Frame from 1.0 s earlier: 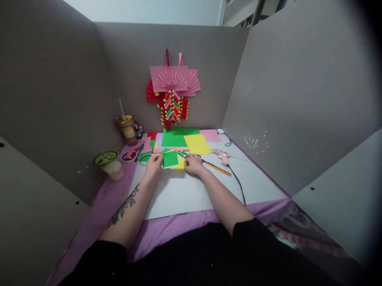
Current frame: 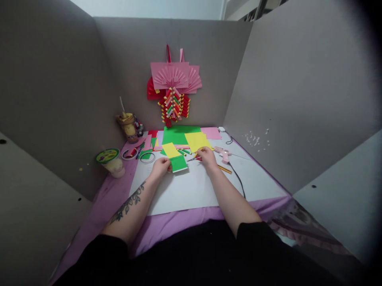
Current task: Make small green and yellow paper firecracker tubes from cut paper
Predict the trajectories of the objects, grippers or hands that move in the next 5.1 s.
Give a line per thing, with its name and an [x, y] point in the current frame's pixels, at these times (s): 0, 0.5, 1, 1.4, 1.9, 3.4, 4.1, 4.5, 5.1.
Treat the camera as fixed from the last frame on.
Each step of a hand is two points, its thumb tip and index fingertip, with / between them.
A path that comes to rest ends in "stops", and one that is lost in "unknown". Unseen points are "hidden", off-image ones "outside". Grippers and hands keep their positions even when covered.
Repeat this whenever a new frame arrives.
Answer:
small green paper square: [178, 164] [184, 172] [186, 175] [186, 175] [188, 175] [182, 171] stops
thin yellow paper strip: [199, 151] [195, 156] [192, 154] [186, 160] [198, 154] [194, 156] [182, 159] stops
left hand: [172, 162]/[169, 163] [178, 173]/[174, 166] [180, 168]/[180, 167] [179, 166]/[179, 168] [189, 176]/[194, 170] [177, 165]/[175, 159] [180, 162]/[177, 158] [179, 163]/[176, 158] [181, 164]/[179, 162]
right hand: [196, 151]/[199, 151] [190, 161]/[192, 155] [187, 159]/[189, 154] [181, 162]/[183, 160] [195, 151]/[199, 152] [187, 157]/[191, 158] [182, 164]/[182, 159] [181, 162]/[183, 162] [181, 163]/[183, 162]

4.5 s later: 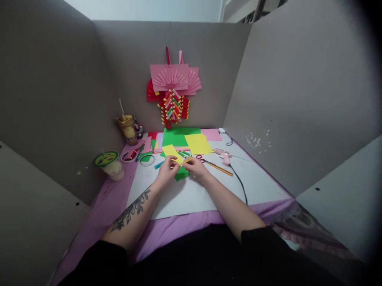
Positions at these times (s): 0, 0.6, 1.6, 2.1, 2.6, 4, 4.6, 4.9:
thin yellow paper strip: [184, 162] [184, 162] [188, 157] [194, 160] [193, 162] [183, 170] stops
left hand: [179, 166]/[176, 160] [181, 166]/[179, 164] [174, 177]/[177, 175] [176, 176]/[174, 176] [175, 175]/[175, 175] [176, 174]/[179, 174] [176, 174]/[179, 174] [179, 172]/[178, 175]
right hand: [181, 165]/[184, 165] [181, 165]/[183, 164] [181, 161]/[184, 161] [189, 163]/[192, 163] [187, 162]/[190, 162] [180, 173]/[182, 172] [178, 173]/[181, 171] [179, 171]/[182, 169]

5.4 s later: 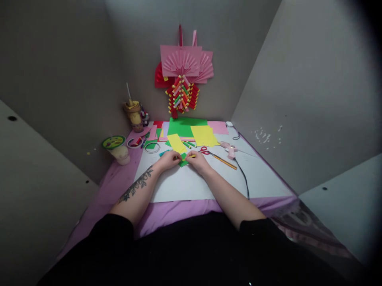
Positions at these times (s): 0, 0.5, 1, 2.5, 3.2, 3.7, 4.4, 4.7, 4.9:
right hand: [185, 159]/[187, 158] [183, 165]/[184, 161] [182, 166]/[184, 161] [183, 165]/[185, 161] [185, 158]/[186, 157] [188, 158]/[188, 157] [192, 161]/[192, 157] stops

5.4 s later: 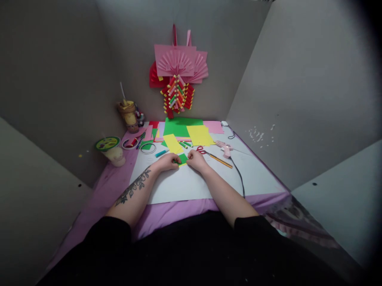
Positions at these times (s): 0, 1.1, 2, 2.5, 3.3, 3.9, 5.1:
small green paper square: [182, 159] [182, 159] [181, 160] [179, 155] [176, 162] [179, 161] [181, 146]
thin yellow paper strip: [183, 164] [183, 165] [183, 165] [182, 160] hidden hidden [175, 139]
left hand: [176, 166]/[181, 164] [177, 167]/[184, 166] [176, 159]/[175, 152] [171, 153]/[172, 153] [176, 153]/[174, 147] [179, 154]/[176, 149] [180, 154]/[177, 158]
right hand: [190, 162]/[189, 159] [187, 160]/[190, 156] [192, 159]/[191, 156] [192, 156]/[190, 152] [184, 159]/[186, 160] [182, 155]/[184, 156] [182, 154]/[184, 157]

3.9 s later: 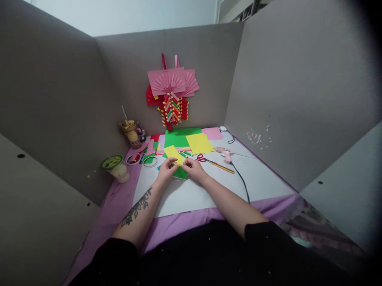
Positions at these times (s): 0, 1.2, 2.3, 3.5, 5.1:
small green paper square: [180, 172] [180, 157] [176, 157] [180, 167] [180, 172]
left hand: [180, 165]/[177, 160] [180, 166]/[178, 169] [179, 167]/[178, 171] [177, 175]/[176, 177] [173, 175]/[176, 173]
right hand: [182, 166]/[185, 167] [182, 165]/[185, 167] [183, 167]/[182, 169] [207, 155]/[206, 151] [182, 161]/[181, 160]

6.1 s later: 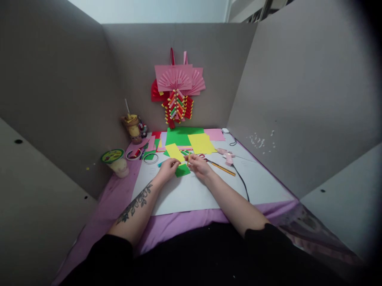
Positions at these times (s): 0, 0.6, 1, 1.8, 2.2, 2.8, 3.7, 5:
thin yellow paper strip: [189, 160] [185, 161] [197, 157] [193, 159] [188, 163] [188, 163] [184, 171] [184, 172]
left hand: [180, 163]/[181, 165] [181, 162]/[177, 158] [173, 173]/[177, 170] [179, 173]/[181, 171] [183, 170]/[183, 173] [183, 168]/[182, 172] [178, 175]/[180, 174] [178, 175]/[180, 175]
right hand: [186, 159]/[191, 161] [182, 165]/[183, 160] [190, 158]/[192, 158] [187, 163]/[189, 163] [185, 164]/[187, 165] [184, 163]/[186, 164] [183, 173]/[184, 173] [182, 172]/[184, 173]

